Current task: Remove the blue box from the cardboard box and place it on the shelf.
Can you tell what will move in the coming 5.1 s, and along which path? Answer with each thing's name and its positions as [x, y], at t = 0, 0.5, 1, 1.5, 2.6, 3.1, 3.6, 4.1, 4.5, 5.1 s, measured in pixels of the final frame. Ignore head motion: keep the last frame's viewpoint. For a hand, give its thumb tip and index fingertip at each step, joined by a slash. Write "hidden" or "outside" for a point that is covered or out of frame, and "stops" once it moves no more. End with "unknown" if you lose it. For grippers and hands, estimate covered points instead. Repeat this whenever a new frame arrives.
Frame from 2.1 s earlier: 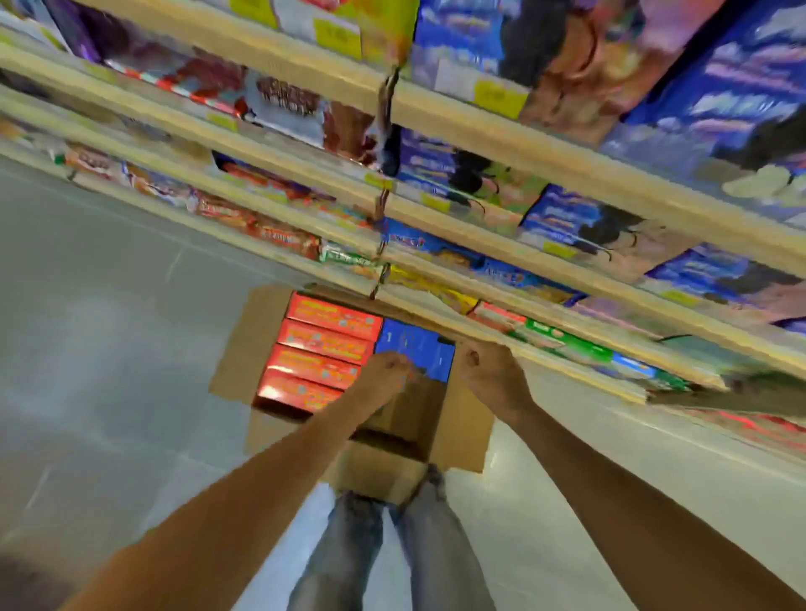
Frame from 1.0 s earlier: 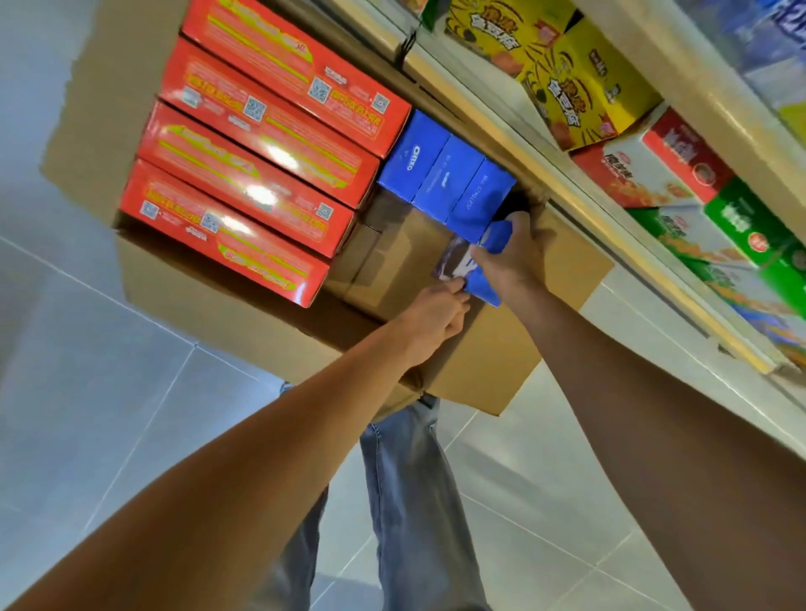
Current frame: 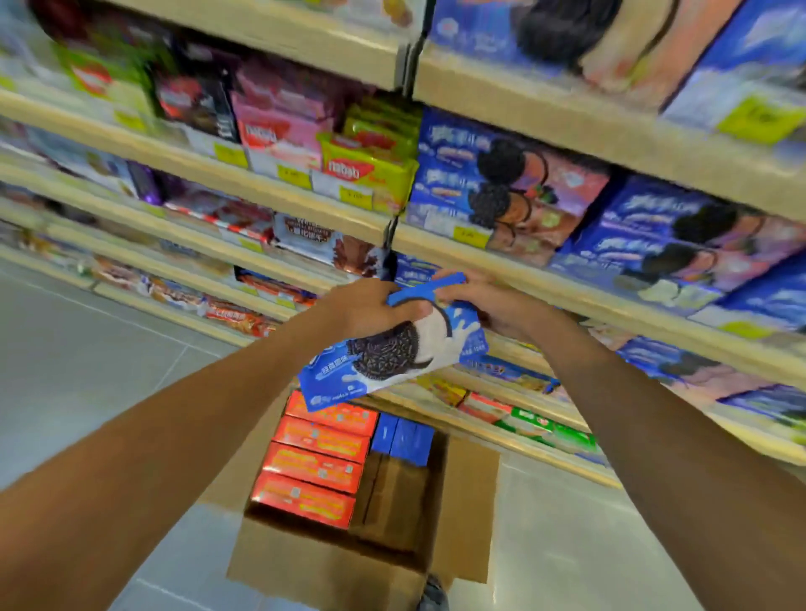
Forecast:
blue Oreo box with milk splash: [392, 348] [538, 5] hidden hidden outside stops
blue coconut Oreo box: [422, 445] [422, 445] [422, 445] [422, 445] [422, 445] [422, 445] [422, 445] [432, 433] [431, 445] [441, 428]
left hand: [429, 305]/[405, 323] outside unknown
right hand: [428, 294]/[428, 283] outside unknown

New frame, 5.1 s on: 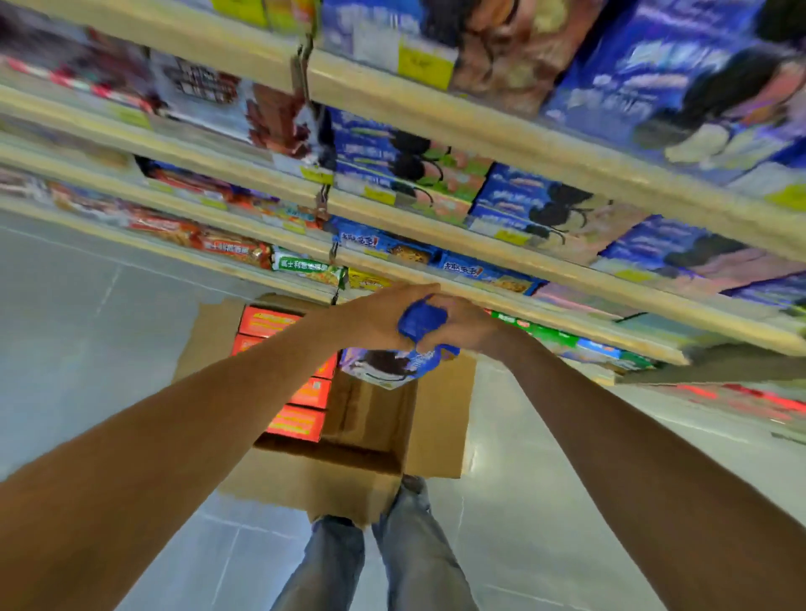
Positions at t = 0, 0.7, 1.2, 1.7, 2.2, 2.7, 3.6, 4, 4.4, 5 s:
blue coconut Oreo box: [397, 350] outside hidden hidden hidden hidden hidden hidden hidden hidden

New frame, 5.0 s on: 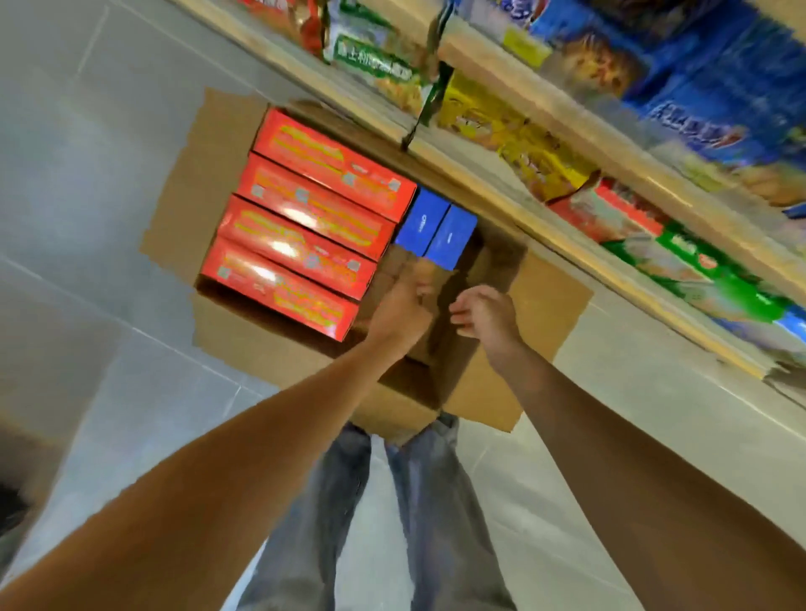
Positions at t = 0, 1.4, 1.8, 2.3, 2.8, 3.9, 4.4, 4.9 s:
blue Oreo box with white cream picture: [451, 237] [553, 239] hidden hidden hidden hidden hidden hidden
left hand: [420, 298]/[423, 282] [595, 279]/[547, 169] unknown
right hand: [467, 308]/[456, 304] [683, 262]/[650, 190] unknown

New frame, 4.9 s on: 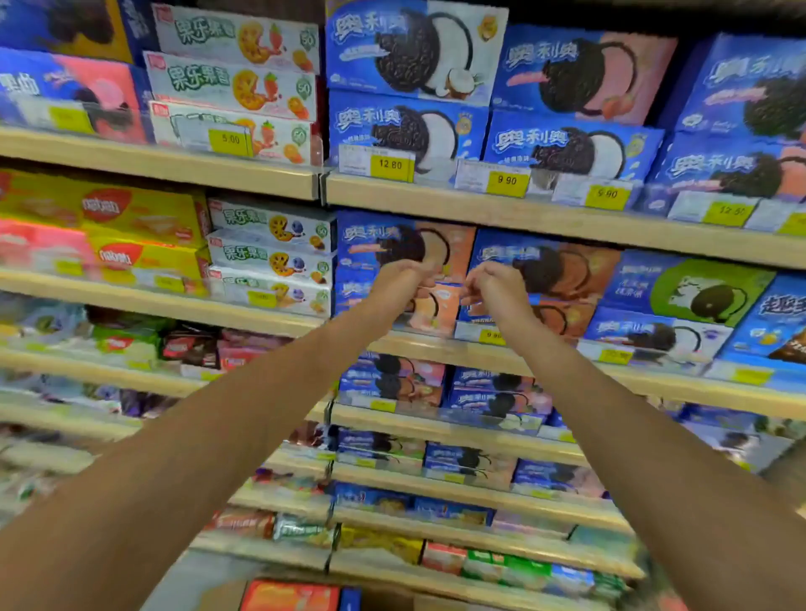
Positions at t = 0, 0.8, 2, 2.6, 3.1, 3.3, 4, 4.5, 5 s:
blue and green Oreo box: [350, 598] [350, 598] outside [354, 579] [352, 520] [355, 497] [434, 265] [558, 128] [589, 90]
left hand: [430, 273]/[435, 275] [322, 602]/[324, 596] outside outside/[372, 595] [354, 534]/[332, 507] [366, 496]/[363, 463] [419, 234]/[396, 224] [544, 68]/[507, 41] [512, 63]/[498, 52]
right hand: [478, 280]/[469, 286] [365, 600]/[354, 606] outside outside [376, 549]/[383, 528] [374, 507]/[380, 472] [440, 232]/[464, 196] [629, 92]/[656, 73] [650, 57]/[702, 52]

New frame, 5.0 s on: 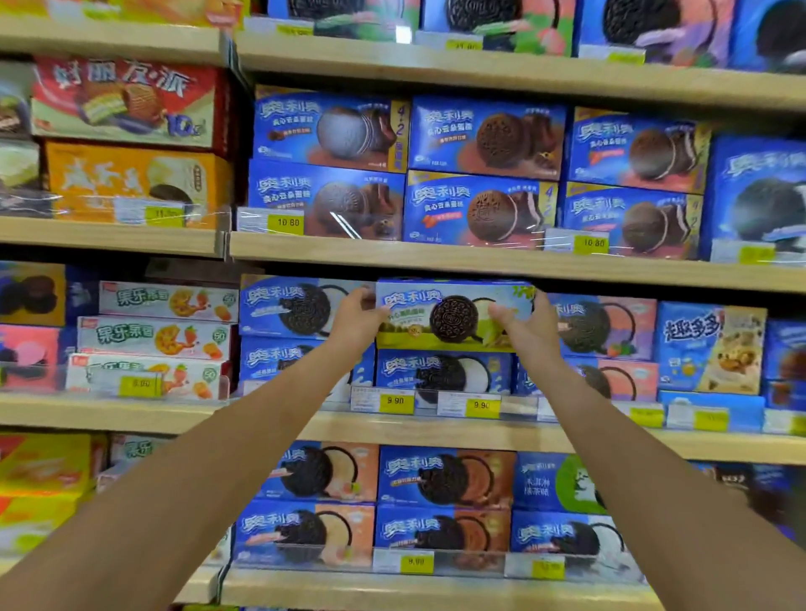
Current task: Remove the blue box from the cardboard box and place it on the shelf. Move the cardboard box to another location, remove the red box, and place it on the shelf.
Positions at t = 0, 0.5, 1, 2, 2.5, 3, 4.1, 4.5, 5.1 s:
left hand: [387, 305]/[379, 295] [389, 306]/[377, 295] [389, 330]/[390, 323] outside outside outside outside unknown
right hand: [483, 300]/[523, 291] [491, 317]/[519, 304] [503, 328]/[507, 309] outside outside outside outside outside outside

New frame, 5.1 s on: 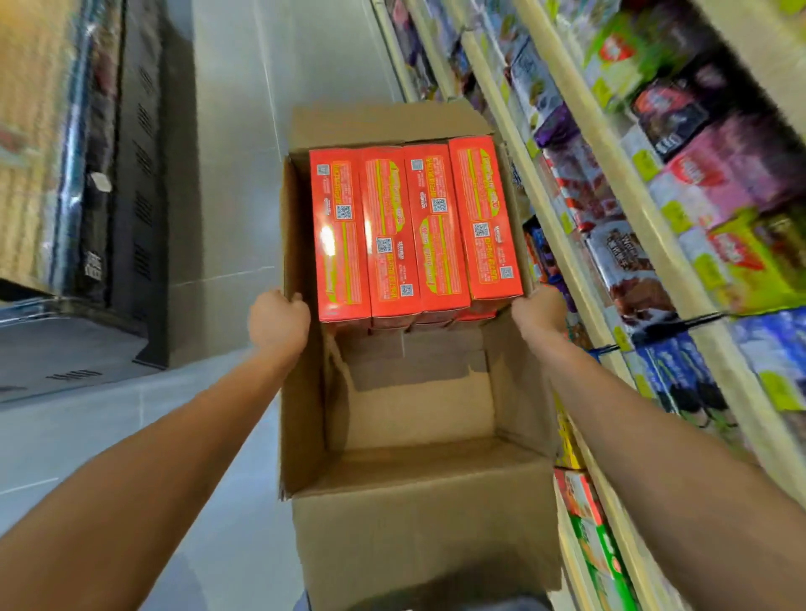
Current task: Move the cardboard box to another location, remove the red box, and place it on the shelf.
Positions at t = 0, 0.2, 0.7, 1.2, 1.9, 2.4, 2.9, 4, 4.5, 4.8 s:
open cardboard box: [413, 334] [395, 284] [384, 99] outside outside outside outside outside outside outside
left hand: [293, 295]/[286, 308] [267, 236]/[261, 248] [262, 58]/[260, 77] outside outside outside outside outside outside outside
right hand: [521, 300]/[518, 303] [507, 244]/[505, 248] [477, 57]/[479, 57] outside outside outside outside outside outside outside

